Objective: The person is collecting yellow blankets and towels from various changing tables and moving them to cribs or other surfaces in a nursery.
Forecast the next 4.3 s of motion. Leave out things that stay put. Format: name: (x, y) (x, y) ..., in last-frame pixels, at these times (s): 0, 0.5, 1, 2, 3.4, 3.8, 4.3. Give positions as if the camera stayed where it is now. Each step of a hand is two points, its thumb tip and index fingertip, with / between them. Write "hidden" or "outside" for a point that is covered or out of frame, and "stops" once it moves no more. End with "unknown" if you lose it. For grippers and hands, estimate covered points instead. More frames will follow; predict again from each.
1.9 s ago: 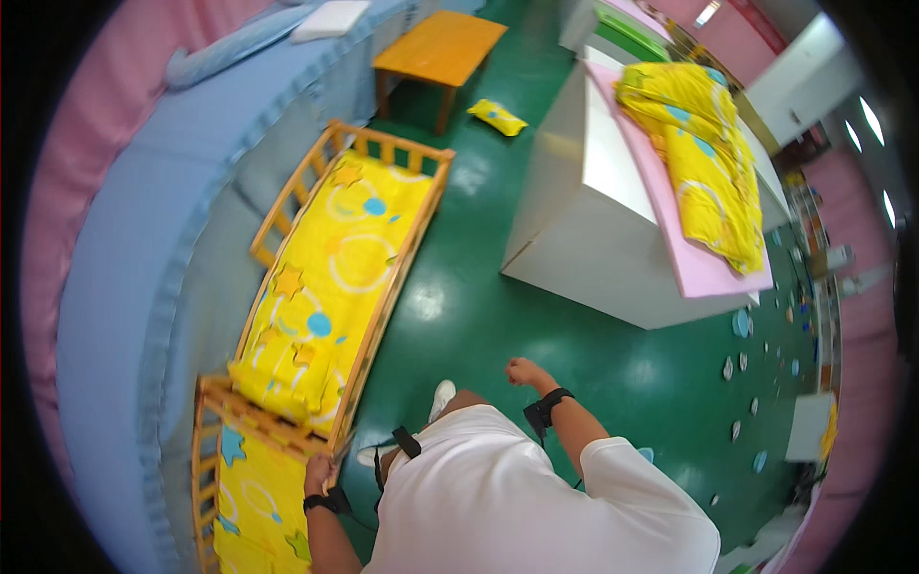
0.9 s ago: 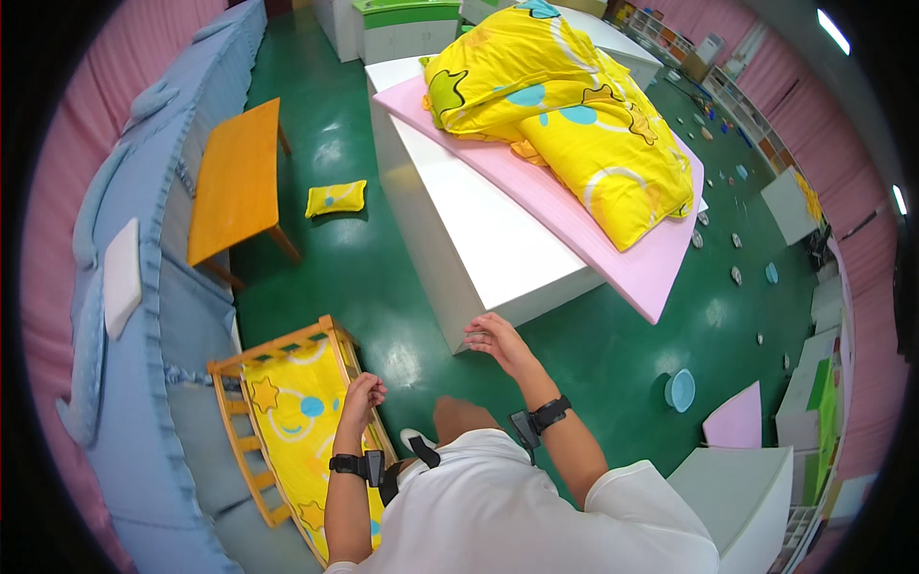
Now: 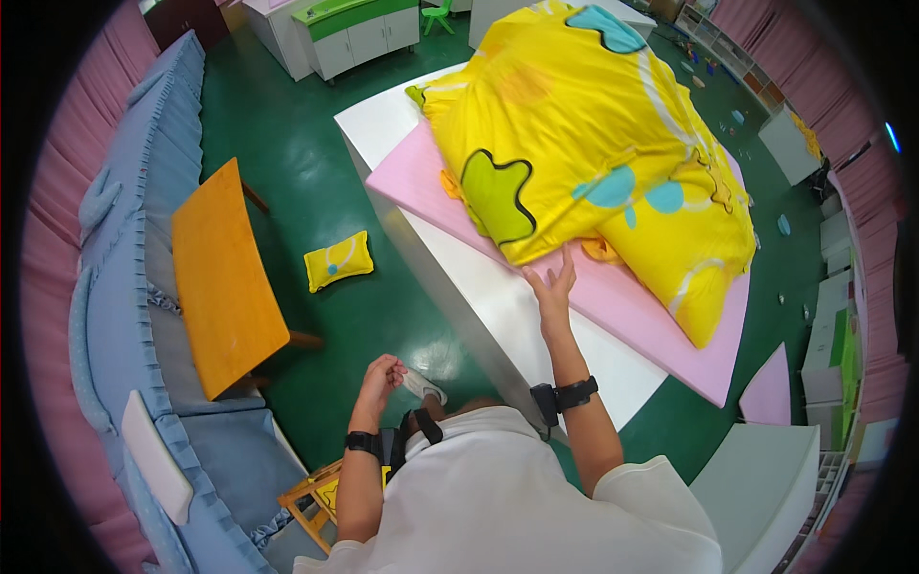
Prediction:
yellow quilt with green and blue stars: (560, 129) (569, 134) (532, 125) (160, 222) (281, 308) stops
large yellow pillow with orange star: (689, 251) (689, 251) (689, 251) (689, 251) (689, 251) (596, 147) (626, 134)
left hand: (393, 353)/(398, 358) (389, 216)/(392, 218) (422, 116)/(440, 121) (102, 351)/(101, 334) (325, 319)/(329, 324) (459, 205)/(458, 200) (562, 228)/(571, 182)
right hand: (527, 267)/(567, 242) (553, 198)/(604, 199) (413, 160)/(424, 140) (75, 331)/(63, 329) (502, 304)/(511, 301) (635, 220)/(648, 235) (580, 166)/(596, 155)

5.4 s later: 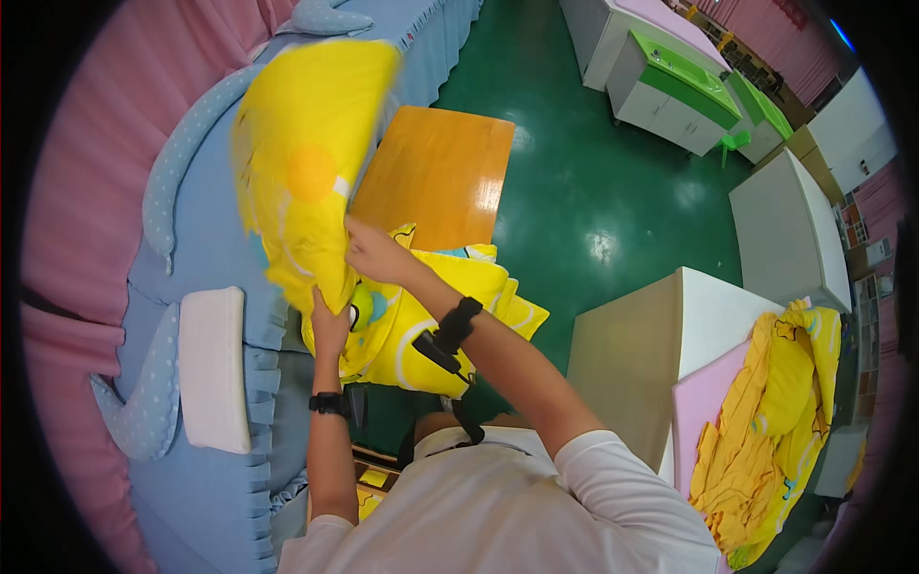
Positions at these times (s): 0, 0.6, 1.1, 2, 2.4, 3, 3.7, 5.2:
large yellow pillow with orange star: (306, 158) (317, 197) stops
yellow pillow with green dot: (783, 380) (783, 380) (783, 380) (779, 401) (672, 518) (658, 512) (533, 304) hidden
yellow pillow with green star corner: hidden hidden (831, 370) (831, 370) (744, 414) (748, 429) (527, 186) (503, 255)
left hand: (337, 294)/(325, 277) (460, 386)/(457, 384) (554, 402)/(550, 399) (615, 349)/(611, 349) (746, 391)/(751, 370) (712, 446)/(735, 439) (430, 246)/(435, 205) (684, 468)/(688, 463)
right hand: (344, 250)/(335, 222) (573, 384)/(574, 375) (722, 485)/(734, 490) (770, 422)/(773, 413) outside (656, 528)/(667, 510) (548, 320)/(569, 265) (699, 512)/(706, 514)

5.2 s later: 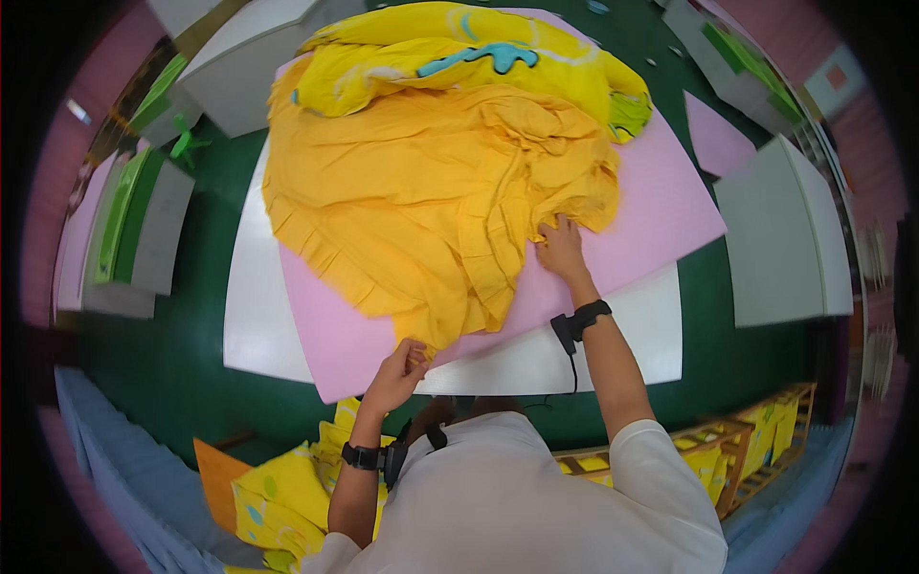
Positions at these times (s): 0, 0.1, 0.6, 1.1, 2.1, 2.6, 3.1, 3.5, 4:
orange ruffled sheet: (438, 201) (433, 199) (421, 207) (426, 213) (260, 146) stops
long yellow patterned quilt: (467, 60) (467, 60) (467, 60) (467, 60) (502, 100) (502, 125) (369, 236) (385, 264) (362, 261)
pink foam mat: (574, 251) (574, 251) (574, 251) (601, 230) (581, 249) (531, 193) stops
left hand: (427, 363)/(425, 348) (433, 342)/(428, 321) (475, 341)/(477, 288) (452, 335)/(448, 296) (562, 198)/(581, 169) (559, 251)/(558, 241) (229, 554)/outside (282, 444)/(286, 433) (285, 354)/(248, 344)
right hand: (535, 242)/(541, 227) (531, 251)/(539, 242) (513, 365)/(517, 345) (628, 259)/(623, 262) (653, 331)/(663, 334) (650, 337)/(664, 329) (586, 303)/(577, 244) (538, 307)/(519, 246) (451, 301)/(428, 280)

